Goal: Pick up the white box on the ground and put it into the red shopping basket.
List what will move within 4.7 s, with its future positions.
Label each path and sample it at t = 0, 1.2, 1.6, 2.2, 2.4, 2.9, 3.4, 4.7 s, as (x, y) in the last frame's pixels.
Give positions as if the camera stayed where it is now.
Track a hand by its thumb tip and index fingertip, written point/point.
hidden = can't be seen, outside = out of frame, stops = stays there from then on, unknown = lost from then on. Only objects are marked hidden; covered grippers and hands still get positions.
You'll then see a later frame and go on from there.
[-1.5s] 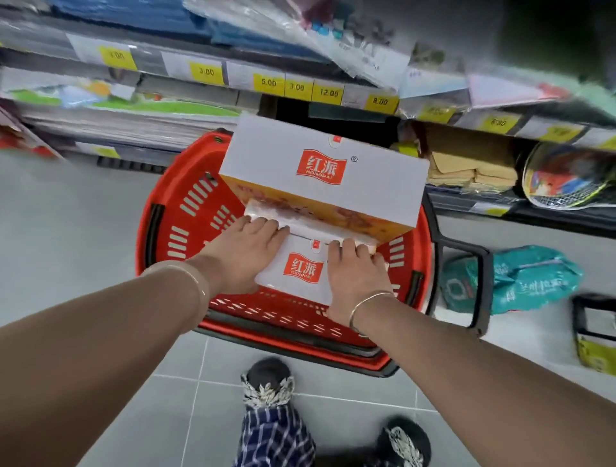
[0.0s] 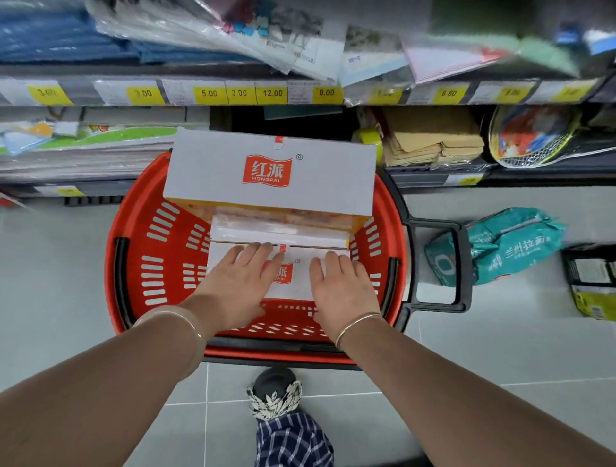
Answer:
white box with red logo: (279, 272) hidden hidden hidden hidden hidden hidden (266, 290)
left hand: (272, 300)/(287, 244) outside outside outside outside outside outside outside
right hand: (323, 307)/(316, 253) outside outside outside outside outside outside outside

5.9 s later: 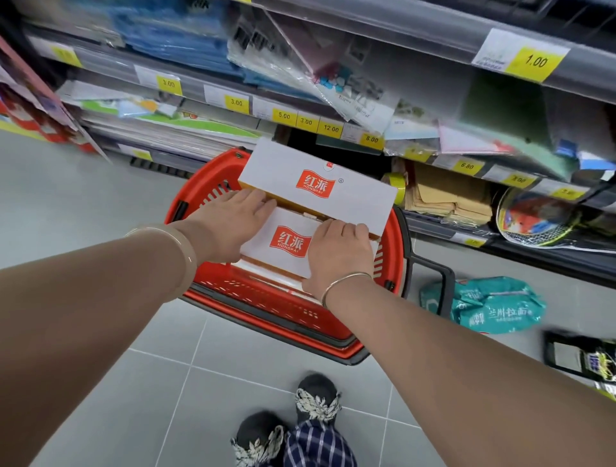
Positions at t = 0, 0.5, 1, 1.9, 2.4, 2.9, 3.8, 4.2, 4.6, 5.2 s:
left hand: (245, 248)/(277, 194) (246, 255)/(279, 199) (246, 268)/(287, 212) outside outside outside outside outside outside outside
right hand: (312, 269)/(330, 227) (313, 272)/(326, 239) (320, 282)/(329, 239) outside outside outside outside outside outside outside

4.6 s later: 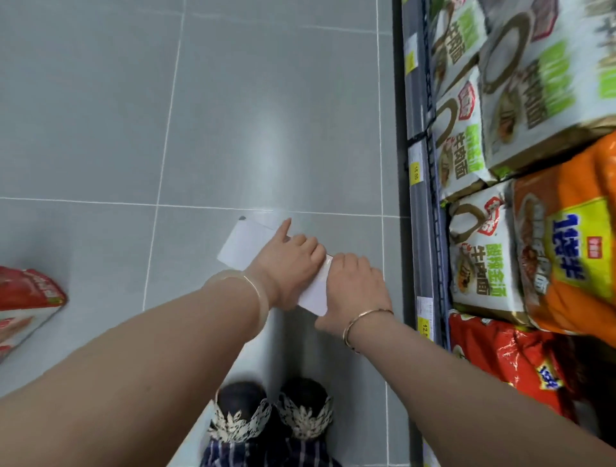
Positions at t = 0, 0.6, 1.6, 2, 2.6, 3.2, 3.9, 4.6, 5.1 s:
white box with red logo and yellow side: (279, 265) outside hidden hidden hidden hidden hidden hidden hidden

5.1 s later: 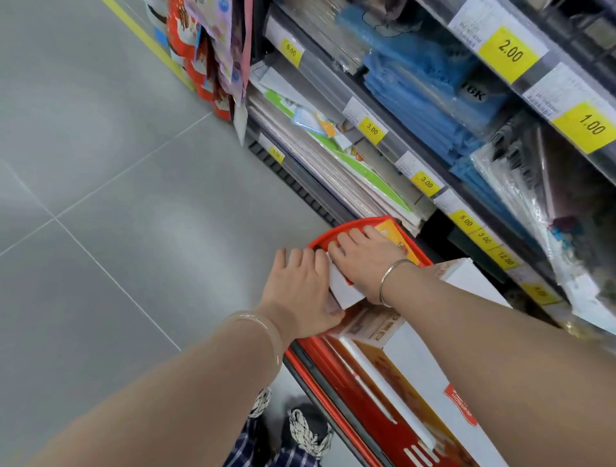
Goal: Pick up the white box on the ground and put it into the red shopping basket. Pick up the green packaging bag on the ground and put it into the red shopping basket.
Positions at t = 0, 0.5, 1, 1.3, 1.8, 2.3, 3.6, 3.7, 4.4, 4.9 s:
white box with red logo and yellow side: (351, 274) (349, 274) (341, 277) (335, 294) (335, 307) stops
left hand: (341, 302)/(319, 261) (331, 302)/(311, 274) (310, 296)/(306, 284) (306, 296)/(307, 283) (323, 275)/(326, 252) (565, 333)/(571, 292) outside outside outside unknown
right hand: (350, 265)/(330, 236) (329, 287)/(335, 281) (316, 275)/(310, 262) (322, 275)/(315, 265) (365, 266)/(353, 236) outside outside outside outside unknown

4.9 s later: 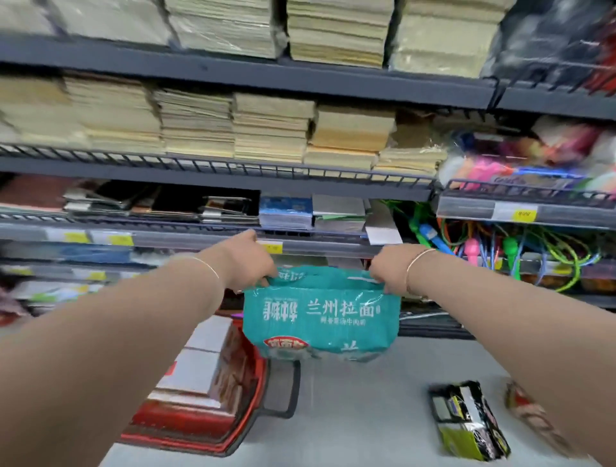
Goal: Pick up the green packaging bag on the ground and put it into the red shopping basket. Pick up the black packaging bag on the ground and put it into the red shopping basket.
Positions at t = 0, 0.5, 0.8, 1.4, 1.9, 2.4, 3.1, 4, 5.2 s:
green noodle bag: (321, 313) (175, 317) (148, 329) (155, 331) (153, 332) stops
left hand: (265, 278)/(267, 279) (101, 274)/(107, 273) (76, 292)/(78, 294) (92, 302)/(97, 300) (94, 317)/(115, 293) (159, 291)/(172, 267) (495, 399)/(491, 378) (496, 400)/(505, 386) (464, 385)/(462, 388)
right hand: (384, 282)/(379, 274) (228, 279)/(233, 277) (193, 294)/(197, 294) (198, 302)/(200, 301) (171, 314)/(184, 292) (231, 319)/(246, 298) outside (533, 459)/(538, 463) (510, 447)/(500, 445)

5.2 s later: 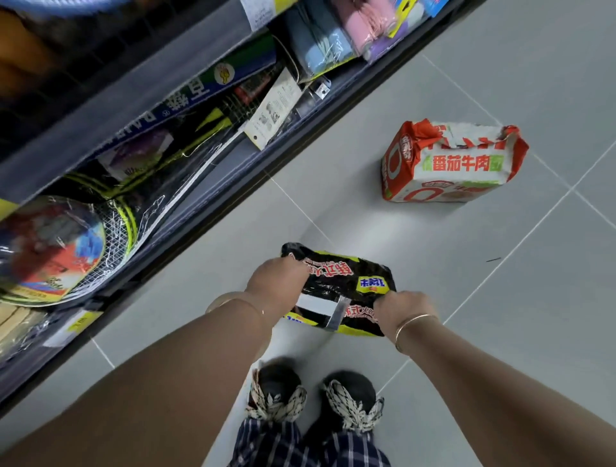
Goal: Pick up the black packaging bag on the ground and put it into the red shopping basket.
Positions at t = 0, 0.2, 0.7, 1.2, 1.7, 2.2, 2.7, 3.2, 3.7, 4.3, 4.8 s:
black and yellow noodle bag: (337, 292) (326, 324) hidden hidden hidden hidden hidden hidden hidden outside outside
left hand: (282, 274)/(289, 273) (242, 314)/(256, 312) unknown
right hand: (392, 310)/(382, 307) (392, 325)/(383, 324) unknown

